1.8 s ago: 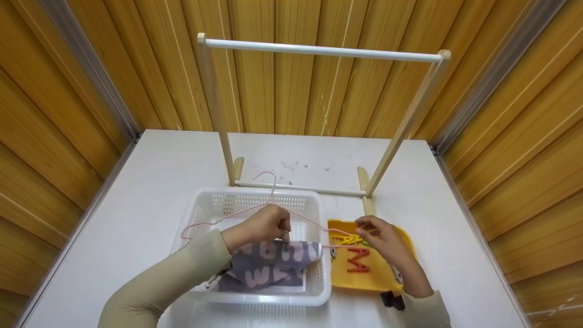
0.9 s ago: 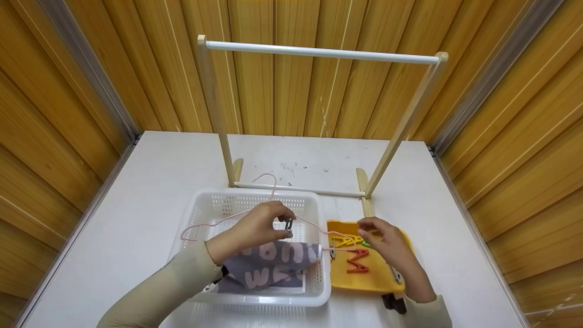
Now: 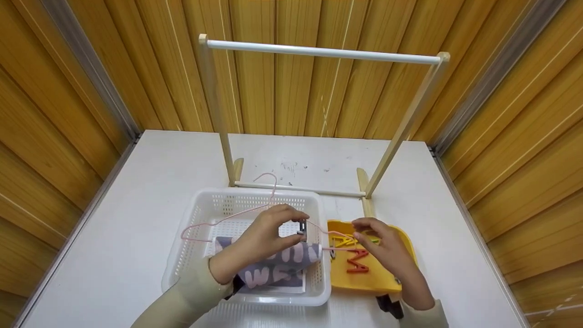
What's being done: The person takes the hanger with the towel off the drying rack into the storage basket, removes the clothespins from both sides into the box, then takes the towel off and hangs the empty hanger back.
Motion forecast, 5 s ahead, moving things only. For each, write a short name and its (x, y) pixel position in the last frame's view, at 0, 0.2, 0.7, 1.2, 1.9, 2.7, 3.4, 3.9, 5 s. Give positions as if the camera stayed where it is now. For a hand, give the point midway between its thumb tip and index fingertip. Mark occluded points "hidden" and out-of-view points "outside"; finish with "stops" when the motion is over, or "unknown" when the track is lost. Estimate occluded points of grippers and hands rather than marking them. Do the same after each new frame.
gray clothespin: (302, 229) (307, 232) (319, 235) (326, 237) (328, 238) (347, 234) (358, 227) (360, 229) hidden
left hand: (312, 231) (315, 233) (326, 235) (332, 239) (336, 241) (304, 233) (278, 235) (270, 235) (256, 236)
right hand: (357, 232) (354, 232) (344, 239) (333, 240) (331, 238) (347, 238) (359, 232) (361, 235) (354, 248)

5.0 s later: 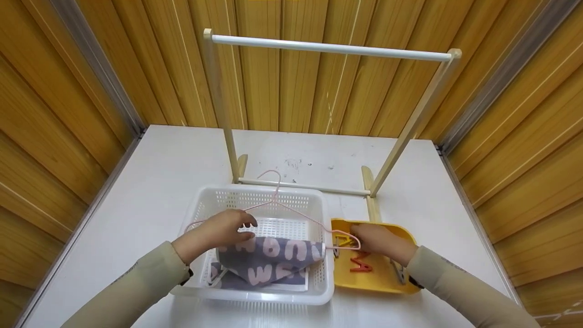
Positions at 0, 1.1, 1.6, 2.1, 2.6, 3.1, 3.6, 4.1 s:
right hand: (358, 247) (355, 222) (340, 216) (325, 213) (316, 214) (305, 221) (308, 218) (309, 218)

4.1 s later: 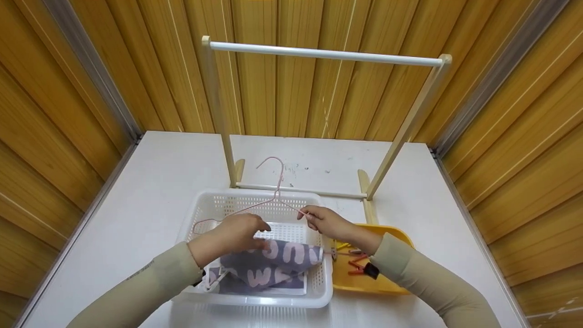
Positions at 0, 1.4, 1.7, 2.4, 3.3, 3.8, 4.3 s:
pink wire hanger: (276, 199) (273, 201) (276, 199) (278, 197) (286, 192) (290, 194) (299, 189)
purple towel with pink letters: (268, 266) (268, 265) (269, 264) (266, 256) (276, 246) (276, 239) (265, 249)
right hand: (307, 221) (306, 221) (309, 220) (313, 216) (317, 216) (320, 218) (329, 216)

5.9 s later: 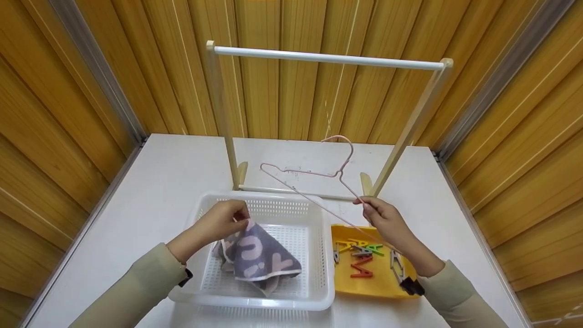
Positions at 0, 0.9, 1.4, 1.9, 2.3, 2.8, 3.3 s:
pink wire hanger: (339, 175) (356, 163) (377, 140) (394, 120) (406, 106) (410, 105) hidden
purple towel with pink letters: (258, 256) (262, 263) (265, 267) stops
right hand: (362, 208) (377, 197) (396, 178) (408, 162) (415, 150) (417, 145) unknown

